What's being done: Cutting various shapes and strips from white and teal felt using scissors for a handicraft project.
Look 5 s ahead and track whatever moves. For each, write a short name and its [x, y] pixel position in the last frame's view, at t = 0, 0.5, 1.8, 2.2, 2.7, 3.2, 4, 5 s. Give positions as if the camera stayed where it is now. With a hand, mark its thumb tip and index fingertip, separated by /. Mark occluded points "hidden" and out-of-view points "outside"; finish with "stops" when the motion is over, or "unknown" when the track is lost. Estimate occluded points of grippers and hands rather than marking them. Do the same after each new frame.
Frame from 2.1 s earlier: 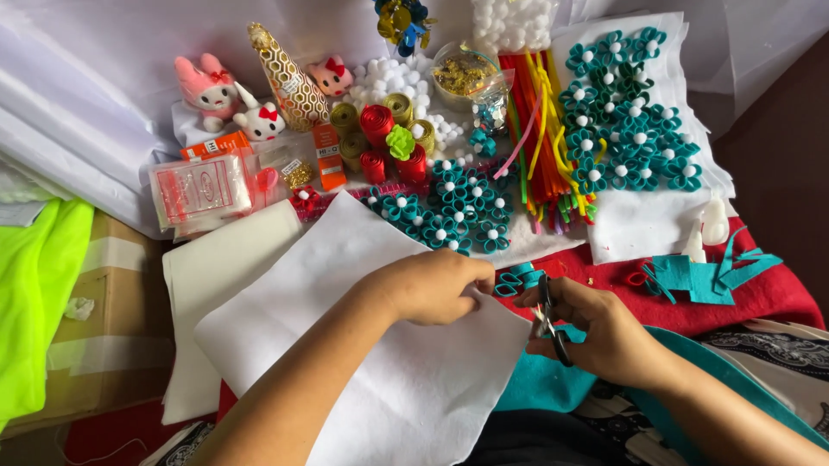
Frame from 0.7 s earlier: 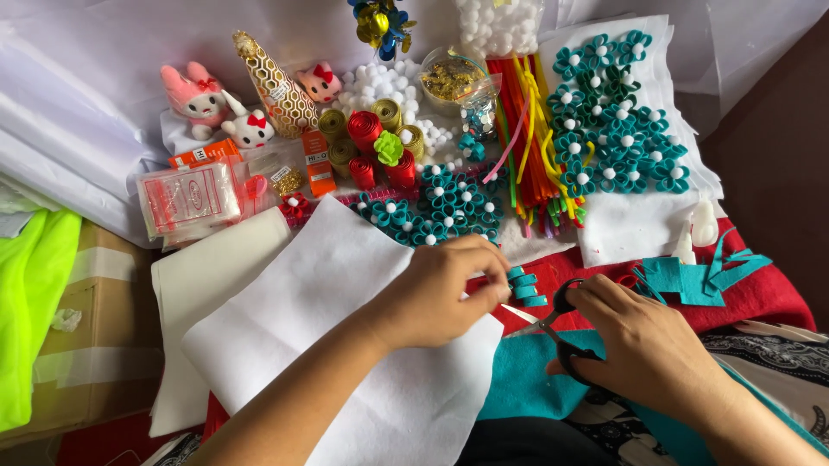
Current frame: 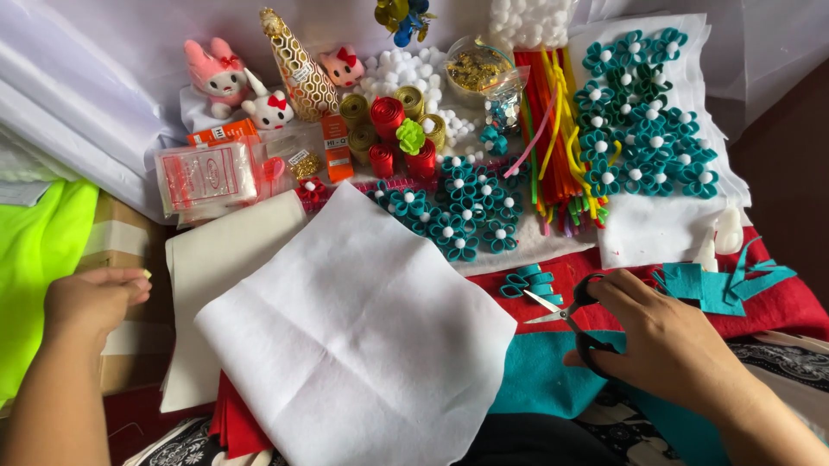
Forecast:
black-handled scissors: [570, 316] [570, 318] [565, 393] [566, 396] [574, 406] [556, 405] stops
large white felt sheet: [360, 326] [360, 326] [360, 319] [374, 320] stops
left hand: [141, 288]/[144, 277] [194, 310]/[184, 308] [497, 319]/[503, 289] [522, 318]/[516, 316] [508, 297]/[524, 300] [540, 323]/[530, 315] [518, 333]/[526, 308] [526, 323]/[552, 310]
right hand: [573, 359]/[587, 285] [571, 359]/[583, 291] [560, 443]/[593, 399] [549, 424]/[569, 404] [565, 444]/[596, 418] [543, 451]/[588, 417] [538, 428]/[594, 424] [542, 440]/[594, 411]

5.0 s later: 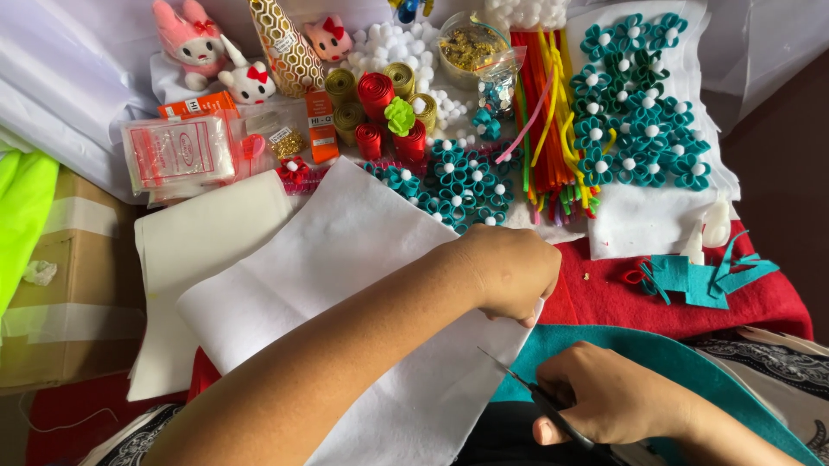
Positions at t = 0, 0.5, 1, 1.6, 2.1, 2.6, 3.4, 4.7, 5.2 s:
black-handled scissors: [541, 395] [542, 394] [538, 388] [524, 382] [530, 381] [523, 376] [517, 371] [507, 360] [509, 359]
left hand: [513, 317]/[539, 304] [534, 323]/[539, 309] [530, 317]/[547, 297] [535, 323]/[548, 300] [536, 312]/[534, 308] [538, 315]/[540, 312] [551, 319]/[551, 310] [555, 322]/[555, 306] [554, 318]/[556, 304]
right hand: [526, 437]/[578, 406] [530, 435]/[580, 405] [520, 421]/[571, 409] [506, 412]/[553, 390] [507, 415]/[560, 405] [504, 410]/[559, 386] [495, 390]/[478, 339] [483, 382]/[467, 332] [486, 384]/[493, 367]

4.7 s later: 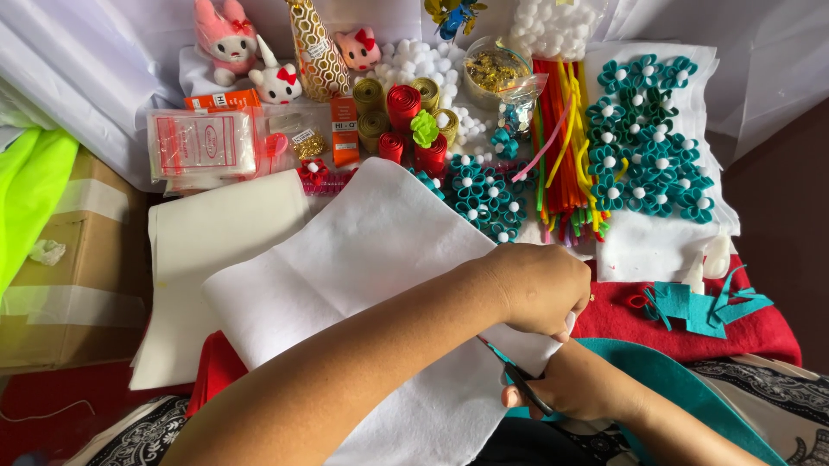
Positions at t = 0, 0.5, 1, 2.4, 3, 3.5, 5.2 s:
black-handled scissors: [516, 375] [517, 375] [516, 374] [503, 368] [600, 371] [549, 277] [442, 360]
left hand: [567, 341]/[566, 325] [565, 337]/[567, 323] [571, 339]/[571, 329] [570, 342]/[566, 329] [555, 317]/[541, 310] [568, 377]/[566, 354] unknown
right hand: [493, 395]/[475, 345] [495, 399]/[499, 382] [494, 385]/[520, 395] [484, 376]/[488, 349] [593, 435]/[597, 386] [537, 301]/[526, 299] [414, 395]/[415, 372]

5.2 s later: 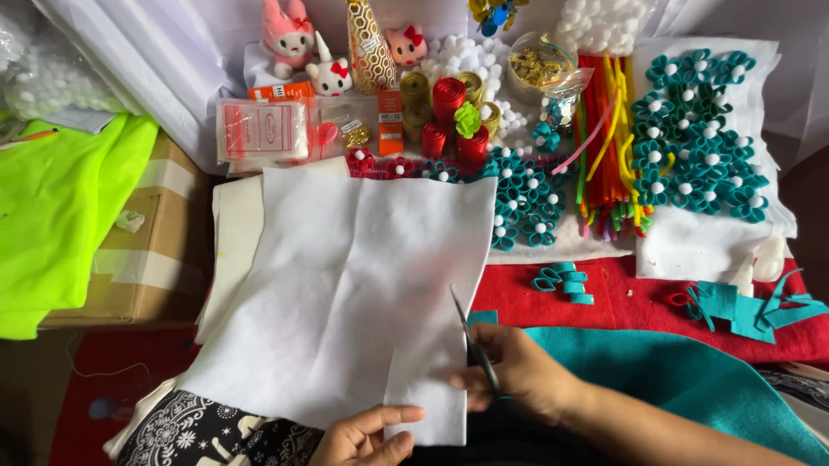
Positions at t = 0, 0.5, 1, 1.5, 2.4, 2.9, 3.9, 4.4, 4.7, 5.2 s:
black-handled scissors: [477, 347] [553, 360] [527, 374] [508, 368] [511, 367] [501, 363] [499, 364] [498, 366] [496, 365] [490, 364]
right hand: [448, 377]/[449, 357] [556, 389]/[547, 377] [519, 393]/[549, 393] [498, 389]/[533, 389] [508, 389]/[547, 372] [495, 382]/[527, 382] [494, 383]/[523, 390] [496, 388]/[525, 391] [493, 386]/[522, 390] [483, 383]/[511, 391]

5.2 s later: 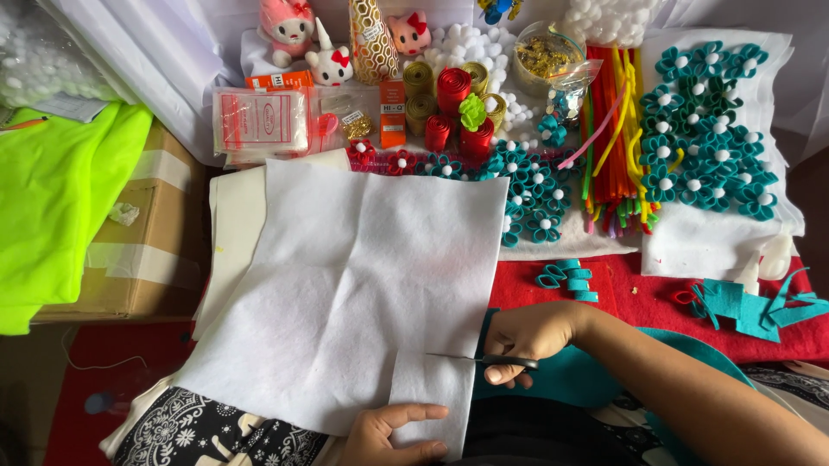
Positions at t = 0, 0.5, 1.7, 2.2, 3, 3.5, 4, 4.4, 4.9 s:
black-handled scissors: [492, 360] [494, 361] [477, 358] [477, 362] [470, 362] [466, 358] [467, 360] [458, 356] [460, 361]
left hand: [445, 448]/[445, 414] [446, 448]/[442, 386] [450, 451]/[446, 388] stops
right hand: [486, 380]/[513, 387] [489, 384]/[521, 382] [470, 381]/[505, 382] [473, 385]/[509, 378] [463, 388]/[503, 377] [458, 382]/[491, 380] [457, 385]/[492, 378] [448, 379]/[479, 372] [453, 386]/[488, 373]

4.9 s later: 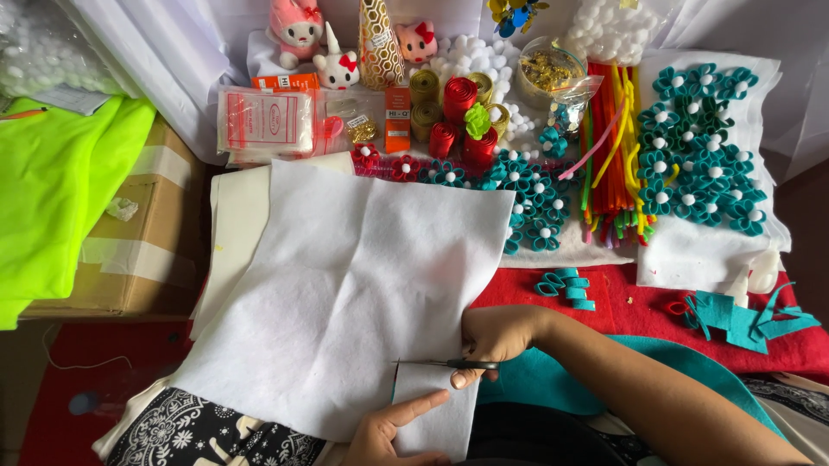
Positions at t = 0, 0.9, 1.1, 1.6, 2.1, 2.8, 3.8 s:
black-handled scissors: [456, 364] [504, 377] [533, 347] [538, 346] [548, 363] stops
small white felt rectangle: [435, 412] [425, 407] [416, 395] [436, 401] [495, 385] [662, 349] [699, 348]
left hand: [450, 459]/[446, 394] [433, 438]/[436, 396] [425, 423]/[415, 369] [437, 418]/[448, 379] [484, 403]/[493, 357] [386, 262]/[333, 272] [374, 190]/[392, 164]
right hand: [449, 388]/[483, 376] [505, 408]/[534, 386] [559, 370]/[559, 360] [555, 363]/[560, 343] [549, 342]/[534, 334] [692, 357]/[693, 342] [719, 336]/[715, 327]

